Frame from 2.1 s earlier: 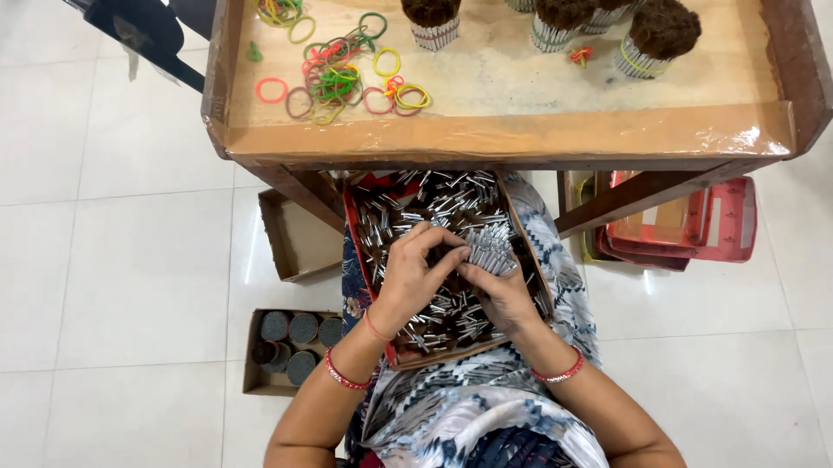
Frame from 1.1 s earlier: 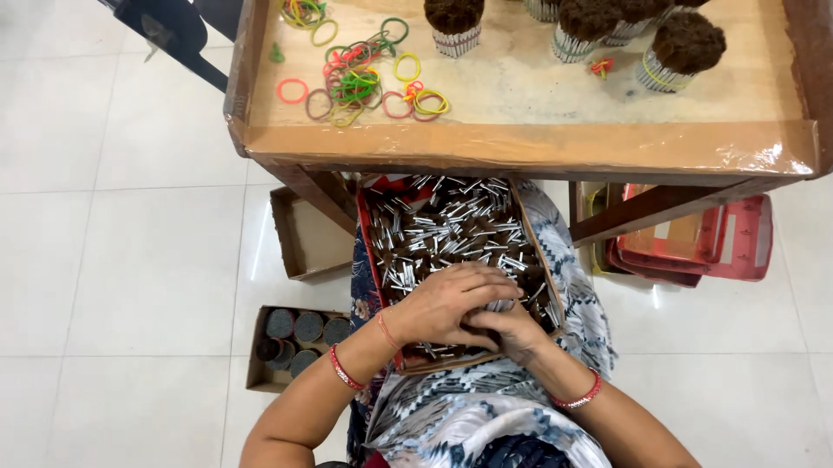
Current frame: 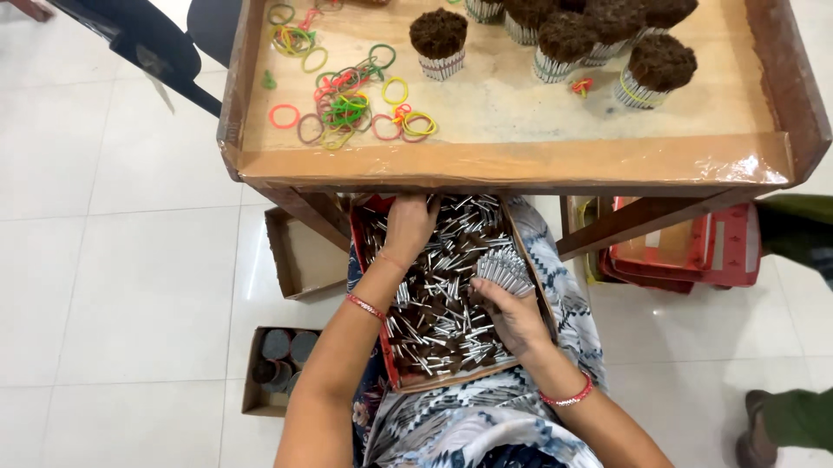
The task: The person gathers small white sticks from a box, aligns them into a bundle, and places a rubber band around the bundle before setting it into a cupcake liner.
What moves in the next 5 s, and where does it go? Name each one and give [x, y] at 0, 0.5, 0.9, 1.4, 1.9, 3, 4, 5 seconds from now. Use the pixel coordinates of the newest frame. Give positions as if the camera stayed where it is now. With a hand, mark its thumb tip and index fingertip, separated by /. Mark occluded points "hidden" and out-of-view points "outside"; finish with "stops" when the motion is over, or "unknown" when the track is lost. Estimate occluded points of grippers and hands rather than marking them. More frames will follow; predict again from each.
bundle of white sticks with brown tufts: [502, 276] [501, 274] [487, 274] [492, 271] [493, 280] [493, 291] [496, 276] [492, 307]
left hand: [441, 199]/[433, 191] [433, 227]/[428, 217] [465, 299]/[467, 289] [466, 295]/[462, 286] [479, 317]/[486, 250] [429, 216]/[428, 200] [480, 314]/[491, 241] [475, 348]/[506, 297]
right hand: [484, 285]/[483, 272] [485, 282]/[481, 275] [477, 275]/[468, 274] [476, 279]/[474, 269] [472, 294]/[470, 272] [473, 316]/[477, 291] [476, 285]/[473, 262] [471, 316]/[469, 287]

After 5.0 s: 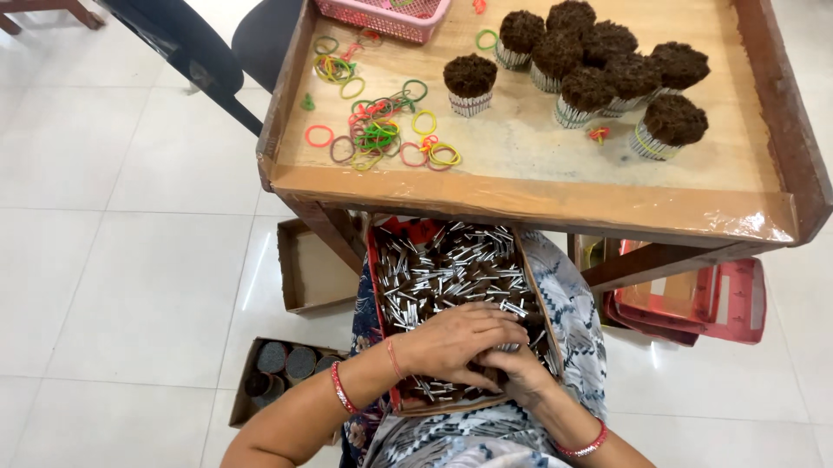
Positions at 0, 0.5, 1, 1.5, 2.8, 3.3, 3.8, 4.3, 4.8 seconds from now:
bundle of white sticks with brown tufts: [505, 346] [514, 322] [522, 316] [557, 245] [506, 292] [523, 291] [525, 309] [526, 311] [534, 175]
green rubber band: [414, 90] [414, 90] [442, 135] [485, 205] hidden hidden [517, 328] [521, 317] [508, 240]
left hand: [488, 384]/[523, 336] [352, 115]/[359, 104] [427, 89]/[427, 82] [467, 188]/[473, 167] [516, 332]/[509, 251] [500, 318]/[504, 262] [525, 346]/[559, 275] [527, 337]/[572, 287] [523, 225]/[543, 146]
right hand: [483, 353]/[482, 325] [488, 343]/[502, 307] [495, 335]/[510, 298] [520, 265]/[533, 227] [489, 310]/[512, 263] [496, 317]/[520, 267] [494, 333]/[500, 284] [499, 325]/[504, 276] [532, 207]/[538, 154]

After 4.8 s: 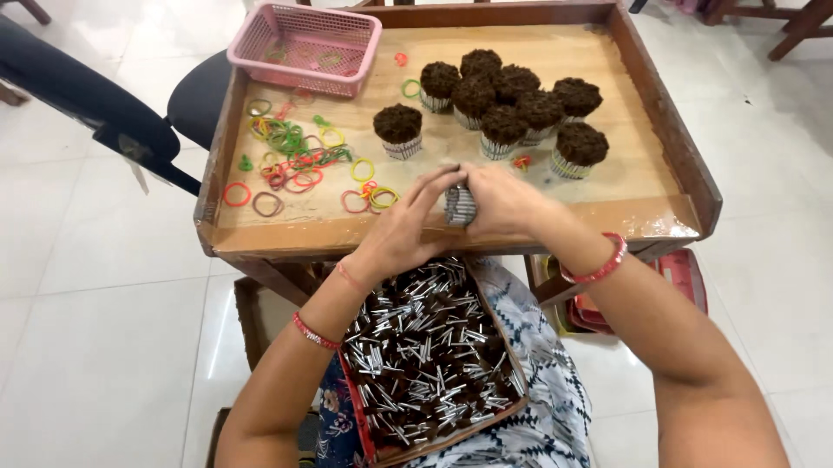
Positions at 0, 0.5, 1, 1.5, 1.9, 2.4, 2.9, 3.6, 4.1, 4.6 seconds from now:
bundle of white sticks with brown tufts: [459, 203] [428, 187] [446, 185] [440, 184] [443, 187] [460, 185] [451, 189] [438, 186] [438, 179] [436, 179]
green rubber band: [451, 264] [431, 205] hidden hidden hidden hidden hidden hidden hidden hidden
left hand: [456, 250]/[459, 178] [430, 217]/[405, 167] [451, 178]/[448, 150] [447, 216]/[442, 140] [473, 144]/[465, 95] [474, 190]/[463, 173] [455, 186]/[453, 179] [454, 217]/[455, 169] [457, 195]/[451, 150] [454, 173]/[439, 130]
right hand: [465, 232]/[463, 183] [457, 207]/[428, 146] [444, 209]/[446, 166] [451, 209]/[451, 181] [452, 211]/[456, 178] [471, 203]/[465, 182] [459, 197]/[458, 189] [478, 183]/[477, 179] [484, 183]/[484, 181] [486, 181]/[487, 179]

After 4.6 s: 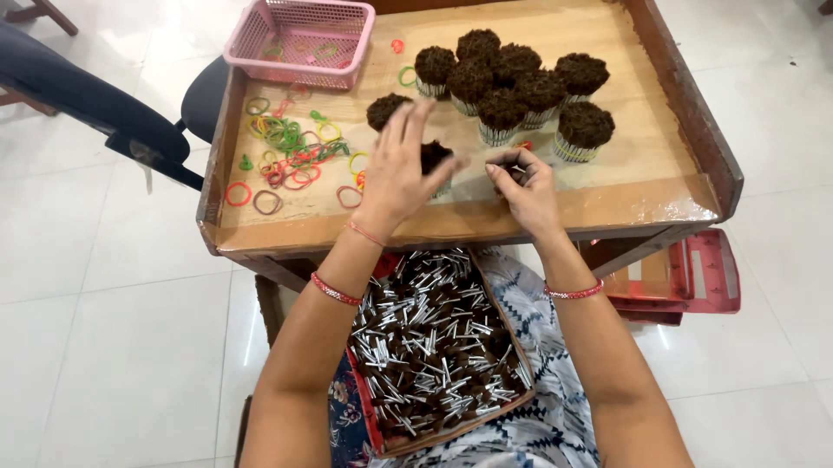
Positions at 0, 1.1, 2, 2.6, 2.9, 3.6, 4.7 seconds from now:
bundle of white sticks with brown tufts: [435, 165] [442, 161] [438, 164] [434, 165] [432, 169] [447, 137] [433, 160]
red cardboard box of loose sticks: [437, 344] [437, 344] [437, 344] [437, 344] [437, 344] [437, 344] [416, 326]
left hand: [453, 158]/[435, 113] [455, 189]/[459, 138] [449, 193]/[447, 146] [434, 196]/[421, 130] [442, 183]/[427, 103] [455, 170]/[448, 122] [353, 309]/[354, 298]
right hand: [491, 165]/[492, 162] [495, 163]/[495, 160] [493, 163]/[495, 160] [470, 191]/[466, 162] [471, 192]/[467, 167] [489, 172]/[487, 163] [495, 309]/[489, 285]

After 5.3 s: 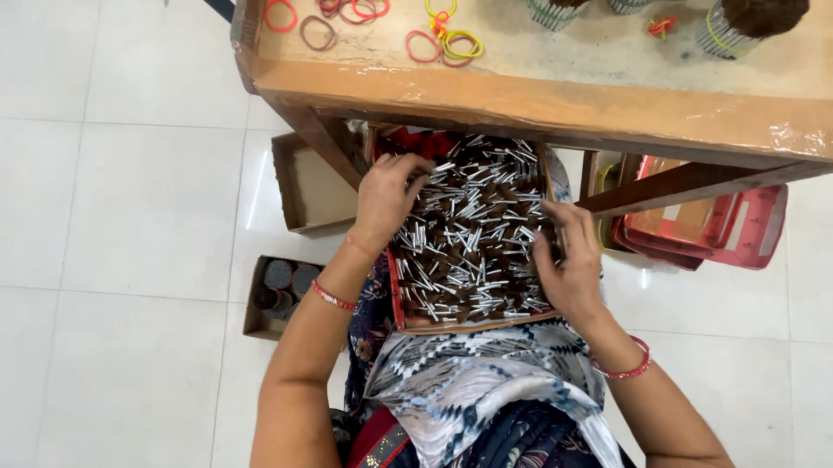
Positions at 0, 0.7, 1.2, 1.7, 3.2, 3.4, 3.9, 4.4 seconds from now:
small bunch of white sticks with brown tufts: hidden [493, 245] [474, 251] [471, 260] [496, 257] [476, 255] [480, 250] [479, 260]
left hand: [428, 184]/[430, 173] [402, 231]/[410, 223] [434, 256]/[422, 246] [442, 265]/[435, 253] [435, 263]/[438, 252] [449, 257]/[449, 244] [450, 259]/[450, 247] [481, 290]/[489, 235]
right hand: [538, 233]/[542, 204] [497, 231]/[477, 231] [486, 233]/[469, 241] [479, 257]/[462, 251] [499, 254]/[485, 253] [482, 258]/[472, 255] [489, 244]/[469, 254] [484, 260]/[470, 251]

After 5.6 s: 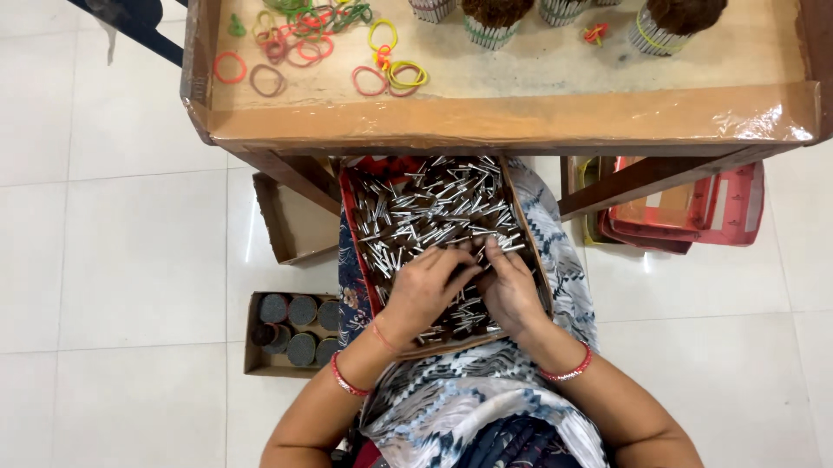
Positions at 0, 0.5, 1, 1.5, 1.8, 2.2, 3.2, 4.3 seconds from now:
small bunch of white sticks with brown tufts: [492, 252] [495, 258] [489, 239] [481, 243] [472, 264] [485, 258] stops
left hand: [468, 263]/[462, 251] [468, 170]/[468, 151] [459, 230]/[460, 215] [453, 255]/[451, 241] [474, 296]/[487, 238] [441, 172]/[422, 158] [436, 253]/[435, 239] [455, 272]/[449, 262]
right hand: [496, 242]/[478, 246] [484, 257]/[481, 265] [485, 238]/[473, 227] [482, 237]/[467, 232] [467, 259]/[459, 262] [473, 253]/[464, 264] [481, 237]/[470, 237] [488, 240]/[465, 244]

